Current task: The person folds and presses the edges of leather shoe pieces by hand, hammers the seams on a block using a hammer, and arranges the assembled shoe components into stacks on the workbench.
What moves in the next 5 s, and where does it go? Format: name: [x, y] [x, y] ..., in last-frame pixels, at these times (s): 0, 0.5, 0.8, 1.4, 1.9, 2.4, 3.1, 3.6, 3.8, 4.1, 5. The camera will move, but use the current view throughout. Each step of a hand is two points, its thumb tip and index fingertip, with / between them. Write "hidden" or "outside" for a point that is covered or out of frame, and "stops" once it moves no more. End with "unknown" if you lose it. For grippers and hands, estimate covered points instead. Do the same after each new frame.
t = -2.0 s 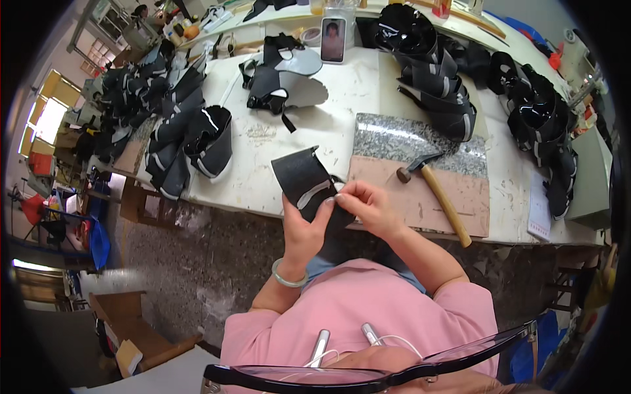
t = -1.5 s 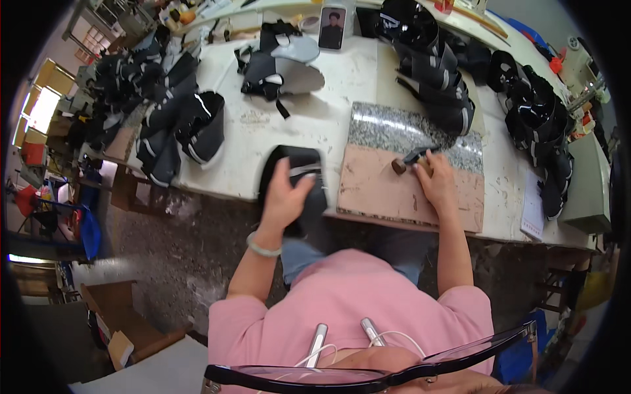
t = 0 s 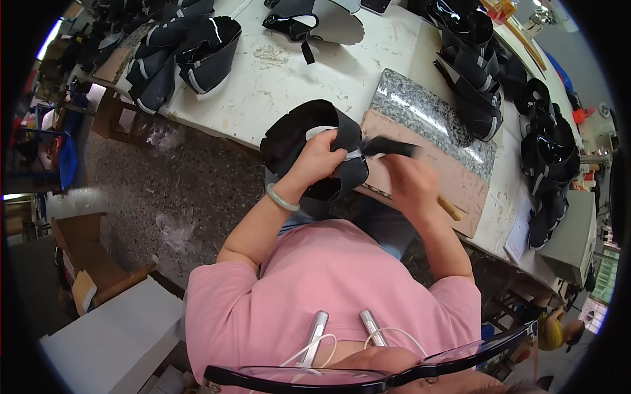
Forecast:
wooden-handled hammer: [412, 172] [416, 158] [432, 155] [443, 171] stops
black leather shoe upper: [314, 150] [311, 147] [317, 148] [330, 149] outside [214, 22] [227, 29] stops
black leather shoe upper: [315, 22] [315, 22] [315, 22] [315, 22] [315, 22] [315, 22] [379, 107] [332, 116] [324, 116] [322, 122] [325, 127]
left hand: [343, 153]/[348, 147] [344, 151]/[350, 140] [351, 151]/[346, 150] [321, 114]/[341, 115] [211, 11]/[206, 6] [227, 54]/[221, 51] [326, 141]/[355, 117] [349, 146]/[334, 99] [344, 149]/[336, 115] [342, 136]/[330, 113] [325, 116]/[334, 119]
right hand: [386, 164]/[389, 160] [386, 145]/[391, 137] [414, 144]/[422, 136] [376, 155]/[366, 148] [373, 163]/[369, 161] [353, 36]/[367, 19] [427, 80]/[427, 64] [360, 150]/[363, 131] [365, 155]/[357, 137] [362, 150]/[352, 142] [352, 158]/[352, 159]

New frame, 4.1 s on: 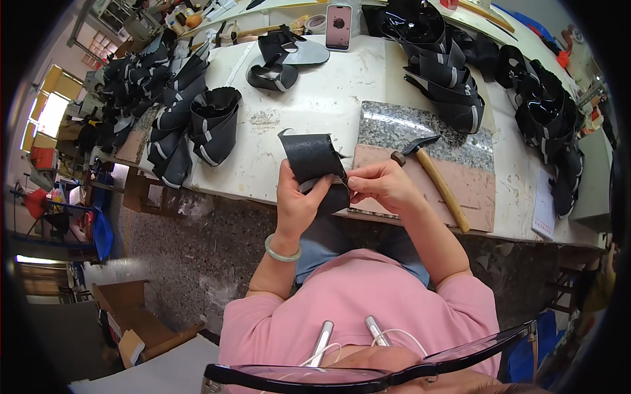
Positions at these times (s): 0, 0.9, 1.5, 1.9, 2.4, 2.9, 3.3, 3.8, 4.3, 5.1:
wooden-handled hammer: [435, 176] [435, 176] [435, 176] [435, 176] [435, 176] [435, 176] [435, 176] [430, 177] [419, 191] [412, 183]
black leather shoe upper: [314, 167] [318, 171] [325, 182] [325, 181] [322, 181] [321, 182] [326, 176] [258, 150] [325, 187] [320, 182]
left hand: [330, 175]/[314, 159] [310, 163]/[321, 162] [317, 167]/[330, 172] [341, 186]/[329, 167] [339, 187]/[320, 168] [338, 181]/[312, 165] [337, 176]/[335, 170] [268, 148]/[265, 143] [349, 188]/[341, 168] [347, 175]/[346, 151]
right hand: [351, 182]/[343, 177] [345, 191]/[347, 192] [354, 189]/[350, 191] [358, 180]/[354, 184] [351, 187]/[349, 187] [357, 189]/[348, 187] [358, 182]/[352, 183] [410, 153]/[416, 139] [408, 191]/[408, 172] [392, 186]/[385, 167]

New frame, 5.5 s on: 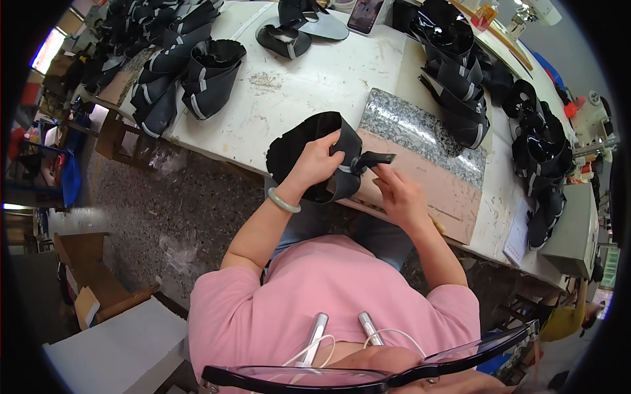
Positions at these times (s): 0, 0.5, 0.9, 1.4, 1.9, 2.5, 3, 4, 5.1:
wooden-handled hammer: [396, 187] [433, 189] stops
black leather shoe upper: [314, 156] [343, 154] [322, 131] [224, 13] [216, 47] [223, 51] stops
black leather shoe upper: [283, 40] [283, 40] [283, 40] [283, 40] [283, 40] [310, 88] [338, 121] [332, 145] [332, 151]
left hand: [341, 156]/[345, 134] [350, 149]/[355, 152] [308, 93]/[324, 96] [225, 44]/[223, 43] [239, 65]/[235, 54] [309, 126]/[312, 119] [325, 170]/[331, 150] [342, 164]/[345, 154] [336, 147]/[341, 150]
right hand: [384, 182]/[386, 164] [384, 167]/[379, 159] [377, 169]/[368, 160] [368, 182]/[361, 178] [363, 187]/[357, 182] [352, 183]/[361, 160] [347, 172]/[347, 156] [357, 171]/[347, 168] [358, 167]/[351, 164]

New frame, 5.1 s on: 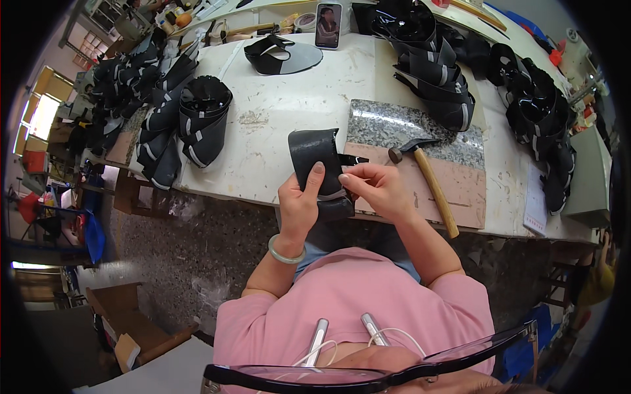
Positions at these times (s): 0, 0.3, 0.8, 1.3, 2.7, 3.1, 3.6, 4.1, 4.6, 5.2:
wooden-handled hammer: [431, 180] [431, 180] [431, 180] [431, 180] [403, 195] [424, 172] [442, 176] stops
black leather shoe upper: [319, 169] [320, 170] [319, 172] [318, 175] [317, 176] [315, 175] [334, 175] [179, 43] [193, 103] [205, 100]
black leather shoe upper: [283, 55] [283, 55] [283, 55] [283, 55] [283, 55] [283, 55] [283, 55] [283, 55] [283, 55] [260, 70]
left hand: [320, 166]/[327, 167] [336, 181]/[326, 162] [338, 179]/[315, 153] [335, 177]/[310, 153] [334, 187]/[342, 158] [336, 183]/[338, 167] [310, 156]/[334, 157] [211, 60]/[204, 64] [216, 121]/[213, 126] [229, 128]/[246, 124]
right hand: [347, 179]/[341, 177] [352, 174]/[345, 175] [355, 173]/[347, 172] [352, 179]/[345, 178] [382, 195]/[377, 186] [416, 174]/[417, 157] [349, 201]/[349, 188] [359, 187]/[358, 188] [339, 154]/[339, 153] [270, 87]/[271, 76]

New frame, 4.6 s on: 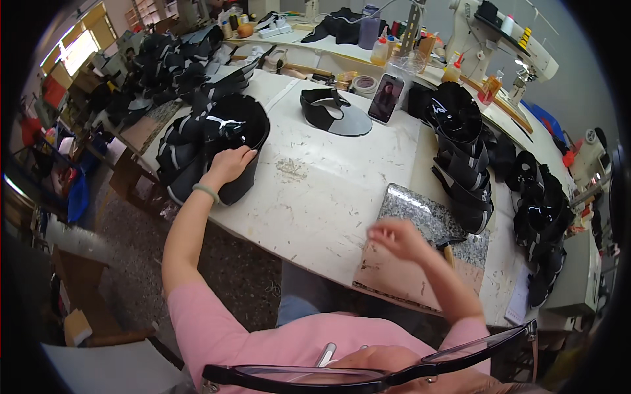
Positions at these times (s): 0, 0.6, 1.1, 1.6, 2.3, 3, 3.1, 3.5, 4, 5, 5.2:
wooden-handled hammer: [449, 255] [449, 255] [449, 255] [449, 255] [449, 255] [449, 255] [449, 255] [449, 255] [449, 255] [449, 269] [443, 269]
black leather shoe upper: [238, 123] [252, 125] stops
black leather shoe upper: [335, 113] [317, 121] [357, 231] [358, 247] [362, 243] [366, 244] [364, 244] [364, 247] [359, 246] [340, 240] [346, 253]
left hand: [256, 153]/[249, 155] [275, 171]/[289, 171] [357, 252]/[358, 225] [367, 270]/[363, 235] [357, 245]/[362, 240] [367, 274]/[359, 237] [368, 273]/[357, 236] [369, 267]/[358, 232] [363, 264]/[355, 229] [351, 249]/[353, 241] [362, 257]/[362, 240]
right hand: [371, 233]/[369, 231] [321, 142]/[324, 130] [384, 266]/[382, 253] [381, 273]/[372, 266] [379, 276]/[374, 275] [383, 276]/[374, 271] [380, 278]/[373, 270] [383, 271]/[376, 267] [376, 275]/[372, 269] [441, 263]/[452, 252] [434, 268]/[446, 256]

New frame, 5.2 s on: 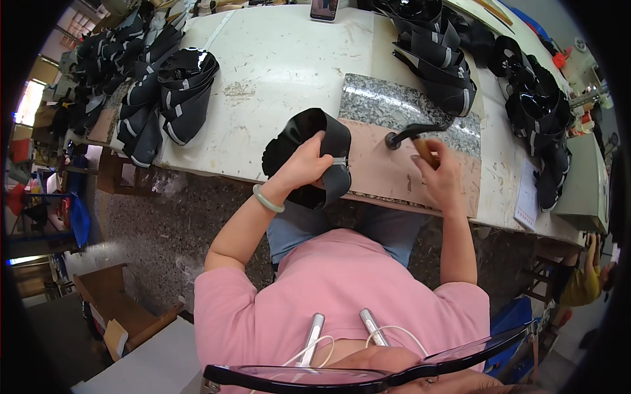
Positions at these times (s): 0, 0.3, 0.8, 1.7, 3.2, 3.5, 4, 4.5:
wooden-handled hammer: [429, 158] [393, 176] [417, 152] [430, 161] stops
black leather shoe upper: [308, 158] [308, 155] [309, 158] [187, 2] [233, 76] [251, 87] stops
stack of black shoe uppers: [187, 96] [187, 96] [187, 96] [187, 96] [221, 110] [237, 119] stops
stack of black shoe uppers: [431, 50] [431, 50] [431, 50] [431, 50] [431, 50] [431, 50] [443, 43] [436, 29]
left hand: [330, 159]/[328, 142] [329, 155]/[321, 129] [336, 152]/[327, 151] [188, 2]/[186, 5] [240, 270]/[233, 263] [307, 201]/[287, 179] [468, 122]/[427, 85] [415, 83]/[382, 35]
right hand: [418, 157]/[428, 141] [383, 176]/[375, 162] [406, 155]/[406, 136] [353, 168]/[350, 170] [234, 152]/[218, 130] [320, 34]/[329, 19] [434, 40]/[446, 43] [432, 15]/[432, 20]

